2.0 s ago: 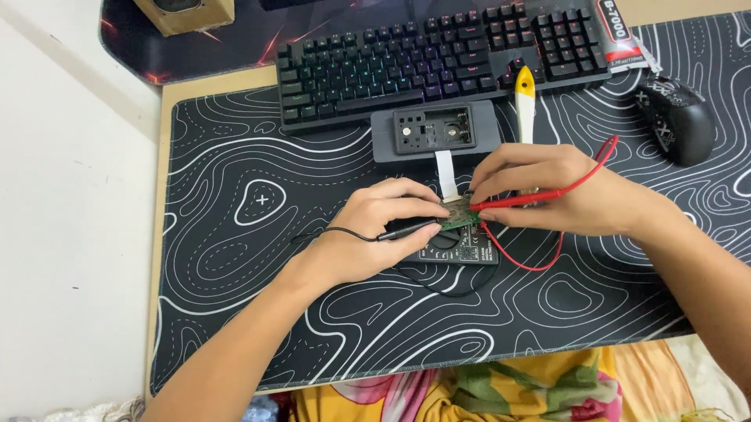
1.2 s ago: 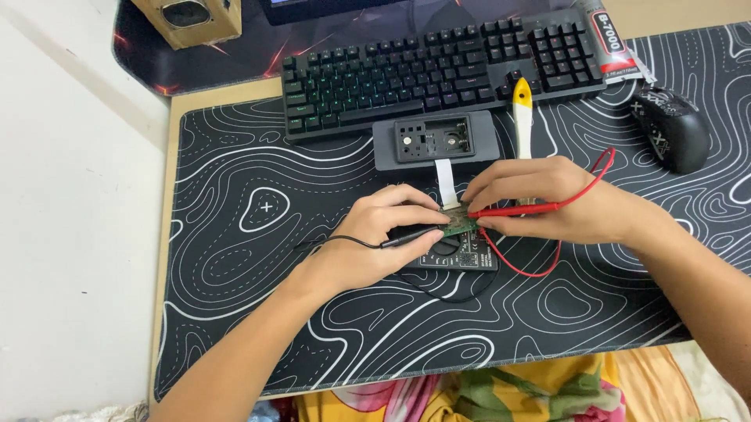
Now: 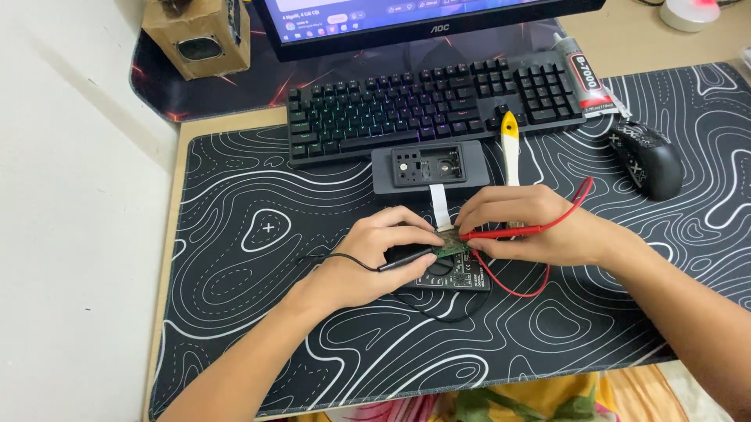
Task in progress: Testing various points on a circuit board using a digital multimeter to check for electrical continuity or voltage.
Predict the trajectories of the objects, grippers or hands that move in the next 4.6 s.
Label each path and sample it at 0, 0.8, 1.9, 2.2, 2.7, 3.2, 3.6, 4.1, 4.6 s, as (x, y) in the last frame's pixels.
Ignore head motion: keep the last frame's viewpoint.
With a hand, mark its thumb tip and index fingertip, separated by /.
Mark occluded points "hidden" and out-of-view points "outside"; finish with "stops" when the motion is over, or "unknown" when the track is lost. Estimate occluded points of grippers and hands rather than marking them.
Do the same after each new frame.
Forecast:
red multimeter probe: (502, 232) (503, 233) (503, 232) (503, 233) (504, 231) (505, 236) (469, 197) (491, 231) (491, 225)
black multimeter probe: (406, 259) (406, 257) (406, 255) (404, 254) (404, 255) (413, 270) (399, 245) (401, 256) (402, 257)
left hand: (432, 260)/(440, 247) (433, 256)/(441, 245) (432, 255)/(441, 243) (431, 252)/(440, 243) (430, 254)/(441, 243) (445, 263)/(454, 252) (427, 242)/(439, 232) (426, 256)/(437, 246) (427, 257)/(434, 247)
right hand: (472, 248)/(454, 234) (471, 248)/(453, 233) (470, 246)/(452, 234) (471, 246)/(453, 233) (472, 244)/(455, 233) (476, 252)/(469, 246) (441, 228)/(444, 226) (459, 249)/(443, 238) (458, 244)/(448, 235)

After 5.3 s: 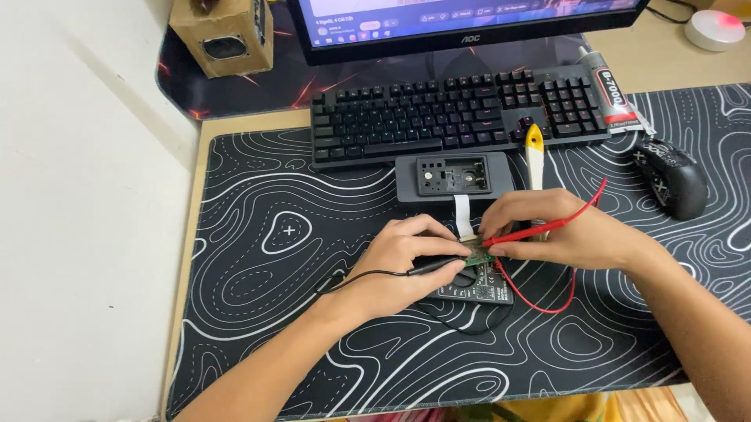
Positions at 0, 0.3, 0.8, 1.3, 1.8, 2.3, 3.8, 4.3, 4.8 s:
red multimeter probe: (526, 233) (526, 228) (520, 231) (523, 232) (523, 235) (523, 237) (527, 250) stops

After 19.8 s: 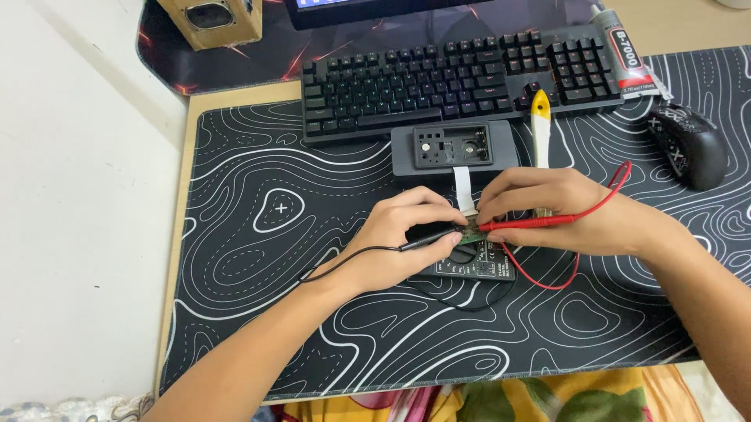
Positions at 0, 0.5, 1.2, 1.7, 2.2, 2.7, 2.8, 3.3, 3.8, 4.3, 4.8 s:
red multimeter probe: (527, 223) (527, 223) (525, 223) (527, 224) (529, 223) (530, 219) (530, 220) (531, 222) (538, 212) stops

